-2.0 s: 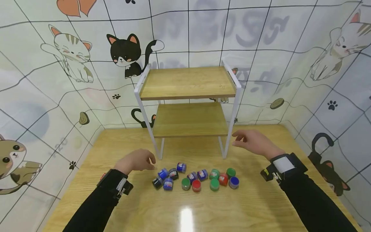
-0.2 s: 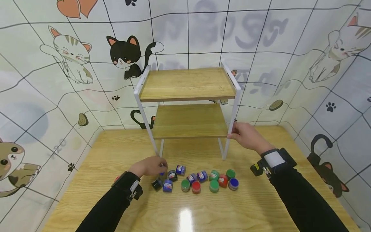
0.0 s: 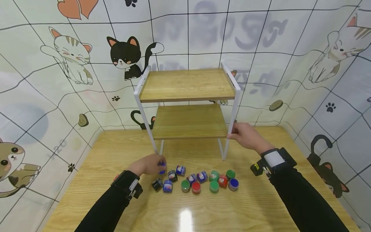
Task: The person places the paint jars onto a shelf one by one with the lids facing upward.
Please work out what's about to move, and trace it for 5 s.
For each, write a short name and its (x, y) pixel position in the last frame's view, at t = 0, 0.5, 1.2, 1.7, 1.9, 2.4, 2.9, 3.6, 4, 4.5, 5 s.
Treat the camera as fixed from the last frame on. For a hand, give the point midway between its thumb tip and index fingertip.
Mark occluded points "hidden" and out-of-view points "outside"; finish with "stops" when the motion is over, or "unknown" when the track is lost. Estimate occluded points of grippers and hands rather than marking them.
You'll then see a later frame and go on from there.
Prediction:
blue paint jar: (162, 168) (163, 168) (172, 163) (179, 155) (181, 149) (176, 130) (172, 103) (156, 86) (151, 85) stops
left hand: (167, 168) (168, 168) (176, 162) (186, 155) (187, 150) (184, 129) (179, 102) (163, 81) (157, 80) stops

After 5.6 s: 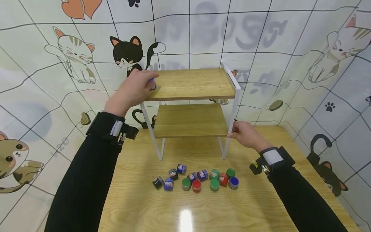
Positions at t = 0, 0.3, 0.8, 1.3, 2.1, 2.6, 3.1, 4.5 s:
left hand: (158, 78) (162, 83) (169, 103) (178, 133) (189, 166) (189, 170) (190, 169) (190, 165)

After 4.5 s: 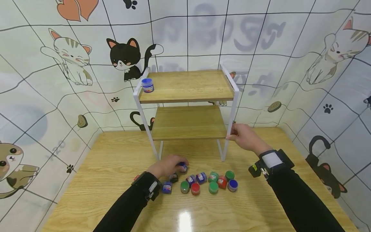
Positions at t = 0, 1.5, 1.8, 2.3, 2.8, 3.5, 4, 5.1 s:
blue paint jar: (183, 168) (181, 164) (181, 161) (183, 153) (182, 140) (174, 114) (166, 93) (159, 86)
left hand: (189, 167) (188, 164) (188, 161) (190, 154) (191, 141) (182, 113) (173, 91) (166, 82)

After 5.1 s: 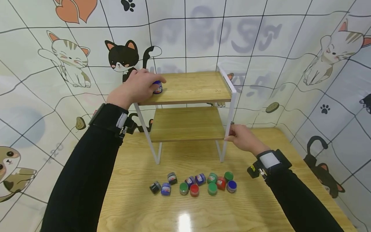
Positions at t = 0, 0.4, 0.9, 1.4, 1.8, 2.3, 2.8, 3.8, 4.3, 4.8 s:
black paint jar: (155, 188) (155, 188) (155, 188) (155, 188) (155, 188) (155, 188) (155, 188) (156, 188) (157, 177) (159, 175)
left hand: (164, 84) (167, 82) (179, 92) (196, 118) (196, 137) (188, 157) (169, 173) (165, 182) (160, 180) (162, 178)

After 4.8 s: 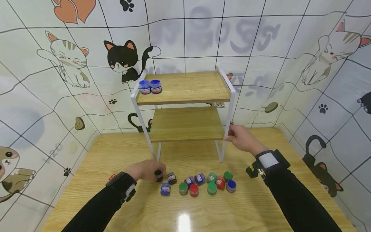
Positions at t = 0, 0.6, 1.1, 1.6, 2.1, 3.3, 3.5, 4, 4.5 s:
black paint jar: (158, 175) (160, 174) (160, 173) (163, 172) (164, 168) (176, 146) (178, 140) (183, 123) (183, 104)
left hand: (162, 178) (165, 176) (165, 176) (167, 173) (169, 167) (183, 145) (184, 139) (190, 122) (190, 103)

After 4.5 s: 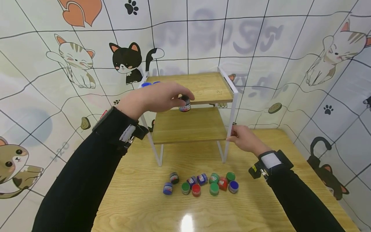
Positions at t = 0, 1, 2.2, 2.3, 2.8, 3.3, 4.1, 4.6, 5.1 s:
black paint jar: (184, 104) (169, 88) stops
left hand: (192, 103) (175, 85) (191, 98) (193, 101) (197, 127) (187, 157) (171, 184) (171, 188) (169, 190)

